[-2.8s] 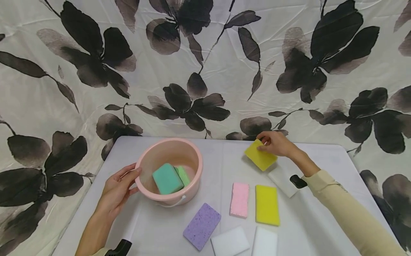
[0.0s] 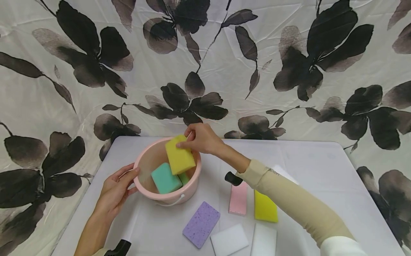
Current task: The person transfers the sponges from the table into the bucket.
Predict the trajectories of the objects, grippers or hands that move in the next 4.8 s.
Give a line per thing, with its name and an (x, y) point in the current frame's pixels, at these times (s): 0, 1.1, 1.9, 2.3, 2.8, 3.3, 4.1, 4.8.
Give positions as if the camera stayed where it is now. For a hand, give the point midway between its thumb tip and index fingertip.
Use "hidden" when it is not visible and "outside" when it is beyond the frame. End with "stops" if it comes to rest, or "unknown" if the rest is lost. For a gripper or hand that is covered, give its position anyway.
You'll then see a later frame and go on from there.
thick yellow sponge: (180, 155) (184, 172) (185, 165) stops
right hand: (177, 142) (171, 156) (186, 147) (199, 146) (217, 148) (235, 153) (259, 161) (271, 170)

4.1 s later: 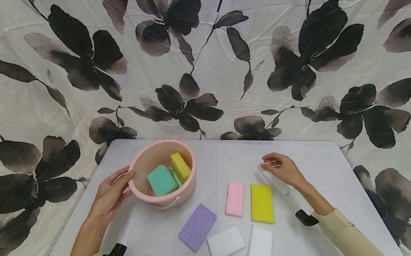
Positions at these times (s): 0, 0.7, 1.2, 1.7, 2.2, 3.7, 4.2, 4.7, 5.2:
white sponge: (277, 181) (277, 181) (277, 181) (273, 175) (264, 166) (211, 149) (191, 151) (172, 159) (161, 173)
right hand: (255, 162) (268, 170) (269, 169) (266, 162) (259, 155) (210, 136) (189, 138) (170, 145) (157, 159)

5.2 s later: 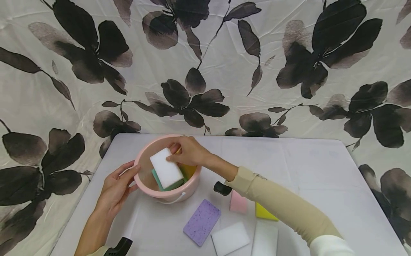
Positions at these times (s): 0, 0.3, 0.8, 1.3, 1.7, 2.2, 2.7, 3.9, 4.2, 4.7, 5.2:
bright yellow sponge: (265, 212) (265, 212) (265, 212) (265, 212) (265, 212) (265, 212) (265, 212) (265, 212) (265, 212) (270, 203) (270, 200)
right hand: (163, 154) (159, 162) (159, 163) (171, 159) (181, 156) (202, 156) (217, 162) (255, 177) (261, 182) (263, 187) (264, 180)

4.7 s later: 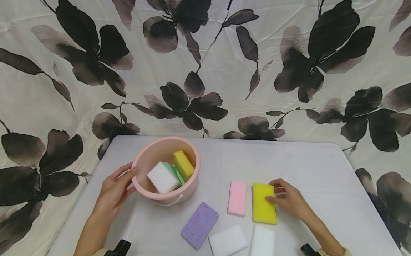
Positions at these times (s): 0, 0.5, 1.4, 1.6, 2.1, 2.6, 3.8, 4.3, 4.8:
bright yellow sponge: (265, 203) (264, 199) (256, 185) (252, 181) (239, 171) (217, 159) (180, 159) (177, 161) (177, 164)
right hand: (261, 190) (261, 183) (255, 167) (251, 163) (238, 152) (217, 141) (176, 141) (168, 144) (171, 145)

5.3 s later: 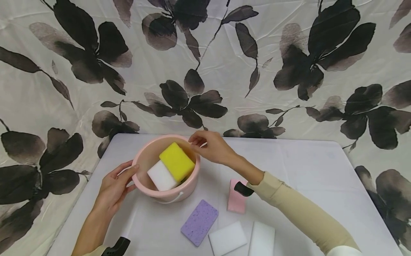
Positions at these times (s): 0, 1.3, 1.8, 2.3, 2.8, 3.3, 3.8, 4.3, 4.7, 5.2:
pink sponge: (237, 198) (237, 198) (237, 198) (237, 198) (237, 196) (235, 197) (234, 194) (233, 186) (230, 178) (218, 171)
right hand: (185, 145) (221, 160) (229, 171) (234, 181) (235, 188) (233, 186) (231, 180) (230, 171) (226, 162) (214, 153)

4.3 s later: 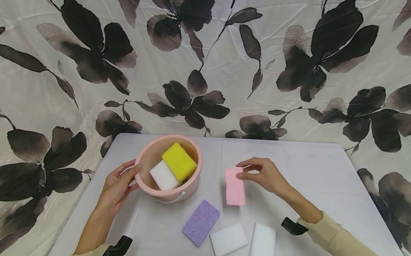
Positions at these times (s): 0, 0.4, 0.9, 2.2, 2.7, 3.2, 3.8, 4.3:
pink sponge: (235, 186) (232, 178) (221, 171) (175, 161) (163, 170) stops
right hand: (232, 171) (229, 162) (217, 154) (171, 144) (158, 154) (154, 157) (159, 156) (171, 155)

